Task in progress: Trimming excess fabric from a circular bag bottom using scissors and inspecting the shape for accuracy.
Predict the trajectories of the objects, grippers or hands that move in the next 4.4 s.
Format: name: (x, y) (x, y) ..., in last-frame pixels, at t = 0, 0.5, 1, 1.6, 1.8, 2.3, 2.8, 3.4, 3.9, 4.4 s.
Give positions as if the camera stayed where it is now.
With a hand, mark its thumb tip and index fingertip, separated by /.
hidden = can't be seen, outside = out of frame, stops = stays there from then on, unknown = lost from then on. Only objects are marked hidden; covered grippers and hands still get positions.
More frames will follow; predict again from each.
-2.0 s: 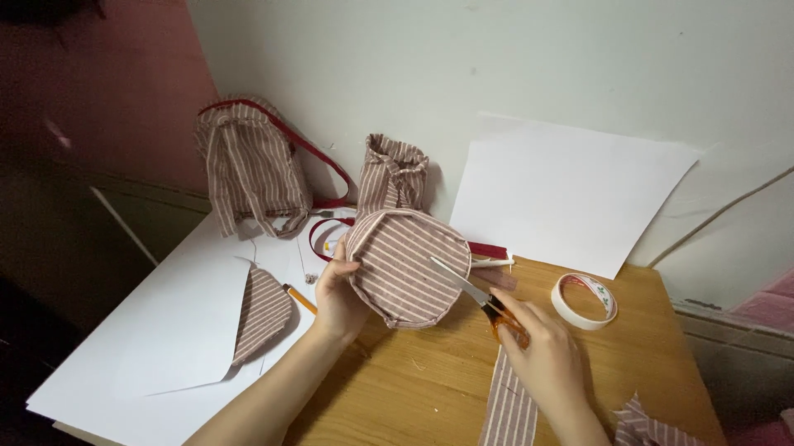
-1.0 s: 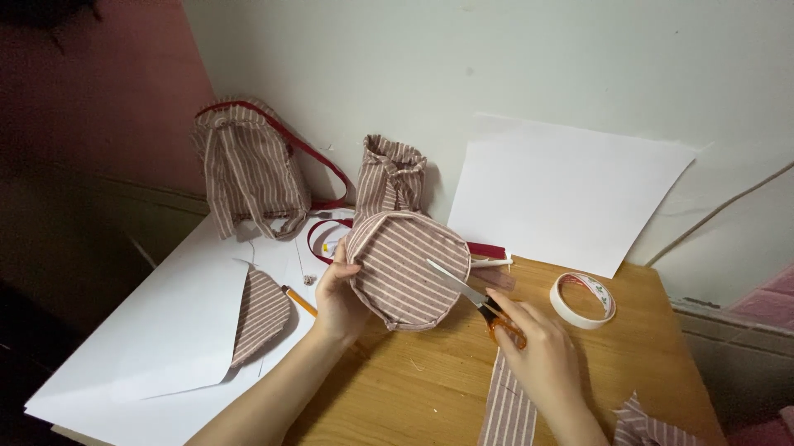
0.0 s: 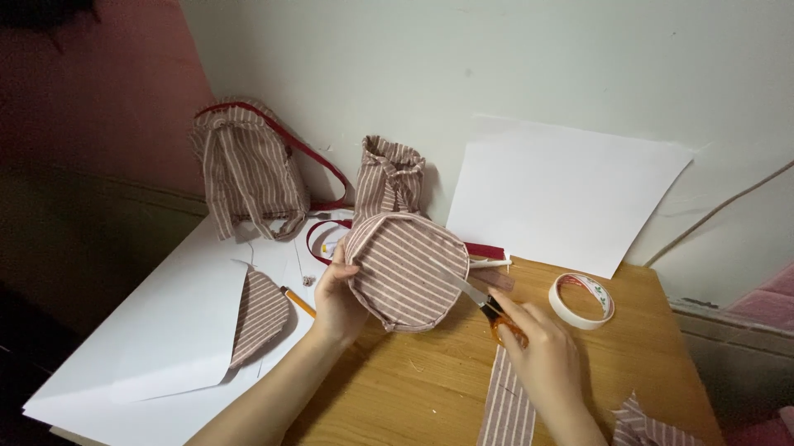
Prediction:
round striped fabric bag body: (406, 271) (372, 249) (383, 255) (389, 258) (392, 261) (426, 300) (434, 309) (439, 313) (437, 311) (459, 329)
orange-handled scissors: (488, 305) (490, 324) (503, 299) (496, 295) (495, 298) (549, 306) (551, 312) (553, 316) (553, 307) (562, 310)
left hand: (353, 273)/(363, 235) (322, 257)/(323, 225) (326, 259)/(331, 225) (333, 262)/(343, 231) (338, 264)/(347, 232) (367, 284)/(389, 252) (372, 293)/(401, 254) (379, 300)/(408, 261) (372, 285)/(398, 255) (388, 284)/(419, 268)
right hand: (503, 329)/(493, 290) (521, 345)/(499, 311) (522, 329)/(514, 285) (509, 328)/(504, 286) (506, 330)/(505, 289) (503, 313)/(519, 308) (500, 322)/(521, 317) (506, 322)/(529, 307) (509, 324)/(527, 308) (534, 343)/(538, 322)

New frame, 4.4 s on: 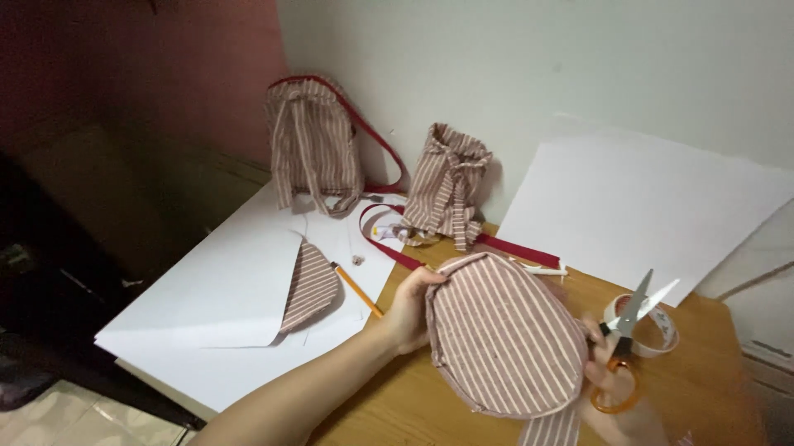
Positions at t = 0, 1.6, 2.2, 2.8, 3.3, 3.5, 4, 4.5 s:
round striped fabric bag body: (506, 336) (527, 304) (516, 332) (530, 309) (507, 302) (501, 303) (508, 312) (499, 311)
orange-handled scissors: (622, 334) (652, 337) (628, 334) (654, 349) (636, 351) (605, 356) (584, 407) (573, 409)
left hand: (442, 278)/(473, 267) (466, 290)/(463, 278) (471, 300)/(468, 279) (472, 285)/(475, 253) (448, 274)/(461, 241) (441, 279)/(459, 249) (452, 290)/(447, 275) (444, 288)/(440, 275)
right hand: (584, 363)/(591, 342) (626, 331)/(616, 329) (572, 334)/(575, 322) (580, 330)/(620, 328) (559, 342)/(598, 329) (541, 351)/(578, 333) (559, 379)/(586, 372) (568, 368)/(573, 388)

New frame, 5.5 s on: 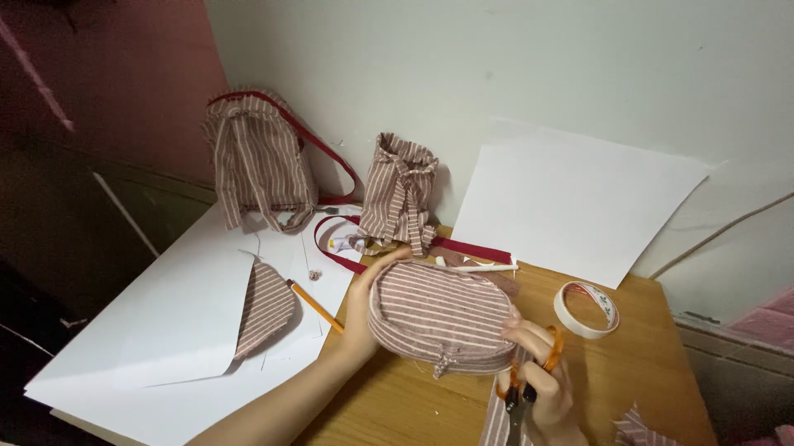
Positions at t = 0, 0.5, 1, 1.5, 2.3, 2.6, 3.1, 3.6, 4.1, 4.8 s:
round striped fabric bag body: (444, 316) (449, 317) (452, 320) (455, 323) (426, 267) (433, 298) (453, 338) (448, 342) (450, 342) (441, 281)
orange-handled scissors: (520, 399) (520, 394) (525, 391) (534, 386) (565, 304) (584, 320) (587, 319) (576, 327) (573, 327) (540, 323)
left hand: (401, 281)/(407, 252) (417, 291)/(396, 241) (413, 306)/(402, 248) (410, 301)/(407, 249) (401, 264)/(403, 252) (417, 279)/(415, 268) (437, 306)/(438, 282) (442, 311)/(444, 292) (442, 310)/(441, 295) (409, 267)/(391, 243)
right hand: (519, 364)/(516, 356) (525, 353)/(519, 348) (504, 373)/(529, 353) (506, 358)/(529, 344) (547, 313)/(537, 298) (521, 328)/(555, 324) (523, 329)/(560, 322) (510, 342)/(551, 328) (516, 328)/(547, 318) (480, 343)/(516, 327)

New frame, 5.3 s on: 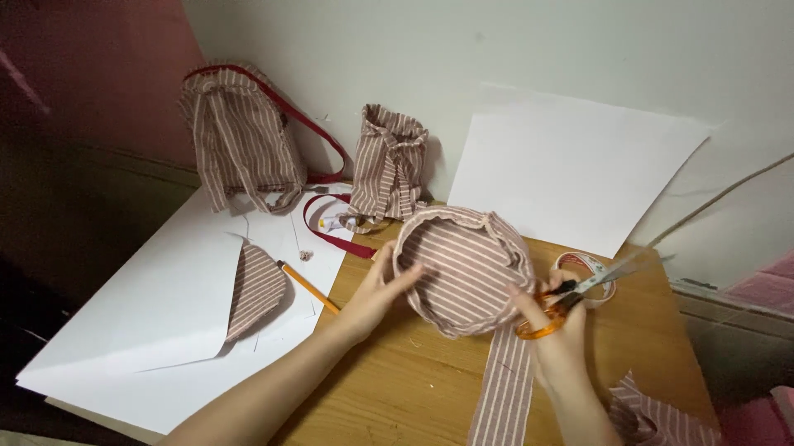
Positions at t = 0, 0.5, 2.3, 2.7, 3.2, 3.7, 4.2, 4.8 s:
round striped fabric bag body: (464, 270) (451, 320) (111, 261) (166, 301) (187, 296) (259, 248) (433, 315) (435, 315)
orange-handled scissors: (573, 295) (552, 281) (663, 304) (644, 301) (644, 295) (643, 291) (622, 267) (515, 281)
flat striped fabric disc: (256, 290) (256, 290) (256, 290) (256, 290) (256, 290) (256, 290) (256, 290) (249, 269)
left hand: (418, 268)/(413, 239) (430, 304)/(437, 260) (46, 294)/(67, 281) (95, 305)/(114, 298) (135, 301)/(119, 290) (207, 249)/(221, 232) (399, 297)/(390, 262) (241, 311)/(250, 278)
right hand: (513, 292)/(544, 288) (502, 294)/(519, 282) (670, 278)/(657, 258) (645, 292)/(637, 254) (643, 259)/(629, 249) (646, 265)/(636, 264) (586, 267)/(632, 252) (525, 309)/(527, 279)

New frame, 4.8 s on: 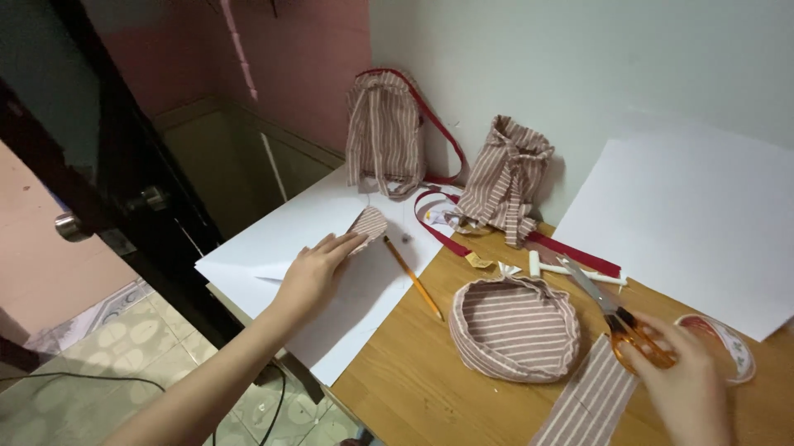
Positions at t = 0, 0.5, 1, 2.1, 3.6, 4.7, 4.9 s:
round striped fabric bag body: (515, 328) (515, 328) (515, 328) (515, 328) (507, 343) (542, 295) (539, 282)
orange-handled scissors: (617, 317) (618, 320) (619, 325) (609, 344) (618, 323) stops
flat striped fabric disc: (365, 229) (314, 186) (307, 239) (357, 227) (511, 317) (519, 337) (511, 336)
left hand: (350, 260)/(364, 237) (275, 195)/(287, 182) (284, 243)/(261, 228) (316, 226)/(314, 216) (503, 269)/(488, 278) (502, 300)/(511, 259) (502, 285)/(509, 236)
right hand: (622, 349)/(633, 318) (628, 352)/(637, 317) (630, 357)/(645, 325) (625, 375)/(625, 356) (559, 335)/(571, 316) (569, 328)/(598, 294) (570, 335)/(615, 283)

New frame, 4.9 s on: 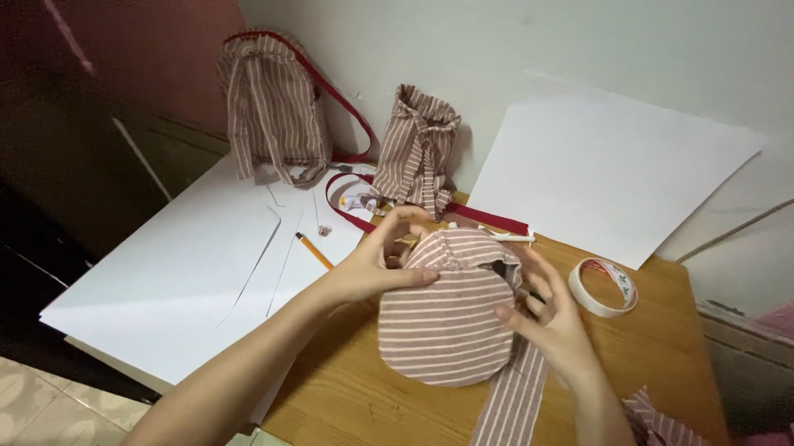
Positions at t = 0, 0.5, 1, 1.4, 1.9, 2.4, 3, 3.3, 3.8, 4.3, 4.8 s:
round striped fabric bag body: (463, 258) (474, 269) (487, 270) (543, 253) (541, 246) (545, 246) (495, 298) (466, 325) (462, 328) (484, 308) (460, 306)
flat striped fabric disc: (447, 326) (437, 336) (437, 332) (434, 238) (420, 192) (424, 216) (411, 193) (415, 198) (422, 198) stops
left hand: (431, 278)/(431, 222) (435, 278)/(441, 230) (411, 311)/(431, 258) (389, 232)/(397, 221) (380, 200)/(375, 183) (389, 218)/(384, 201) (373, 208)/(369, 179) (377, 212)/(373, 174) (381, 216)/(383, 197) (382, 216)/(391, 220) (383, 232)/(397, 228)
right hand: (500, 311)/(529, 249) (516, 298)/(515, 274) (540, 285)/(535, 269) (598, 276)/(581, 263) (609, 274)/(586, 265) (607, 275)/(573, 267) (555, 276)/(528, 271) (519, 286)/(502, 292) (515, 287)/(499, 295) (538, 282)/(509, 283) (515, 295)/(513, 286)

